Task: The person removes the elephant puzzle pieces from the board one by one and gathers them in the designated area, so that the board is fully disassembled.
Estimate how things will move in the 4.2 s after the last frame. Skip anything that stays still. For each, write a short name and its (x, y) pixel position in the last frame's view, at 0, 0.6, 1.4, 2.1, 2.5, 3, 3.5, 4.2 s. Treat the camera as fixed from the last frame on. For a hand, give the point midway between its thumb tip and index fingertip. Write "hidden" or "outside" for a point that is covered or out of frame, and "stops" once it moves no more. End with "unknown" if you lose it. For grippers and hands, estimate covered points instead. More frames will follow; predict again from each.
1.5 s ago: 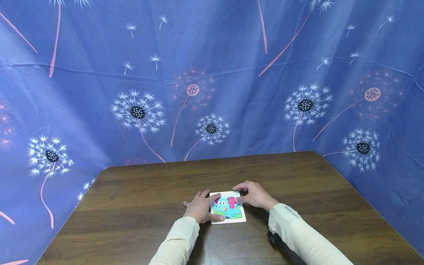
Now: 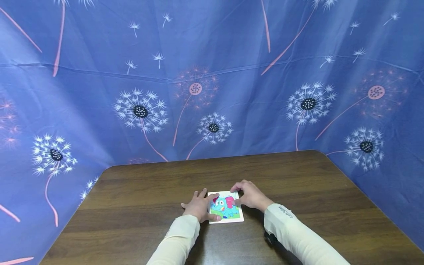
white and pink corner puzzle piece: (233, 197) (233, 197) (232, 198) (233, 192) (238, 190) (246, 193) stops
right hand: (236, 201) (237, 201) (239, 199) (239, 194) (244, 192) (252, 196) stops

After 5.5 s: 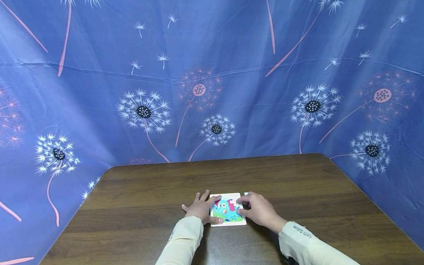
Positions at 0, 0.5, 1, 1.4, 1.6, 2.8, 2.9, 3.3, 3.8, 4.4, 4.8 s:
pink, blue and white edge puzzle piece: (235, 208) (236, 208) (236, 206) (235, 205) (235, 205) (237, 200) (239, 199) (249, 195) (259, 192) (264, 195) (263, 196)
right hand: (241, 211) (241, 212) (241, 211) (241, 211) (241, 211) (245, 203) (247, 201) (255, 197) (266, 196) (271, 197) (269, 198)

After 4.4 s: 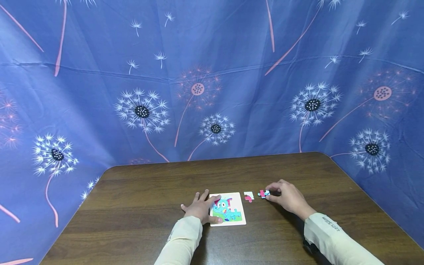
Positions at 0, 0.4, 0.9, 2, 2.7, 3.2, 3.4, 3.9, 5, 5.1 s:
right hand: (271, 196) (269, 198) (269, 197) (248, 211) (239, 218) (240, 218) (240, 218) (243, 214) stops

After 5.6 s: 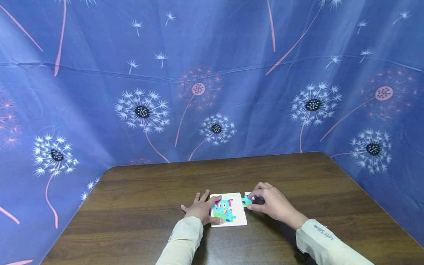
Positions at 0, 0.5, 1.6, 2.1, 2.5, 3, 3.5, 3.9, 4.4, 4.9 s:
blue and green corner puzzle piece: (246, 201) (260, 197) (279, 193) stops
right hand: (252, 206) (266, 200) (285, 197) (285, 197) (283, 197) (276, 197) (263, 200) (252, 202) (244, 206) (237, 209)

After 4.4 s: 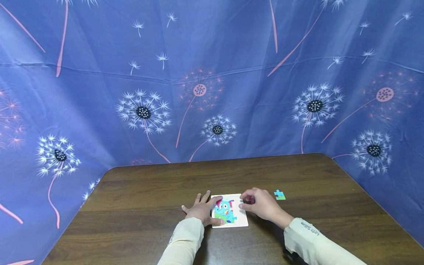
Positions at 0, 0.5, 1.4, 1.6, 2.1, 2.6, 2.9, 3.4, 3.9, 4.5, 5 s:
white and light blue edge puzzle piece: (227, 201) (227, 201) (227, 200) (227, 200) (227, 199) (228, 200) (228, 200) (229, 200) (230, 200) (236, 200) (244, 200)
right hand: (245, 206) (238, 209) (236, 207) (235, 208) (236, 206) (237, 207) (237, 207) (239, 207) (237, 207) (243, 203) (251, 204)

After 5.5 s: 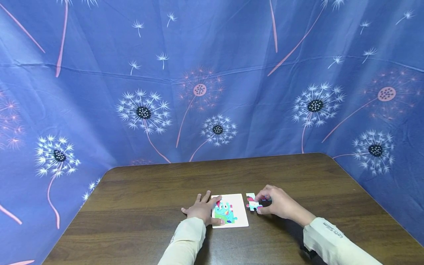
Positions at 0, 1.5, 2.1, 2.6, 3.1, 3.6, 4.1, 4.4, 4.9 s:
right hand: (260, 211) (251, 211) (241, 214) (236, 214) stops

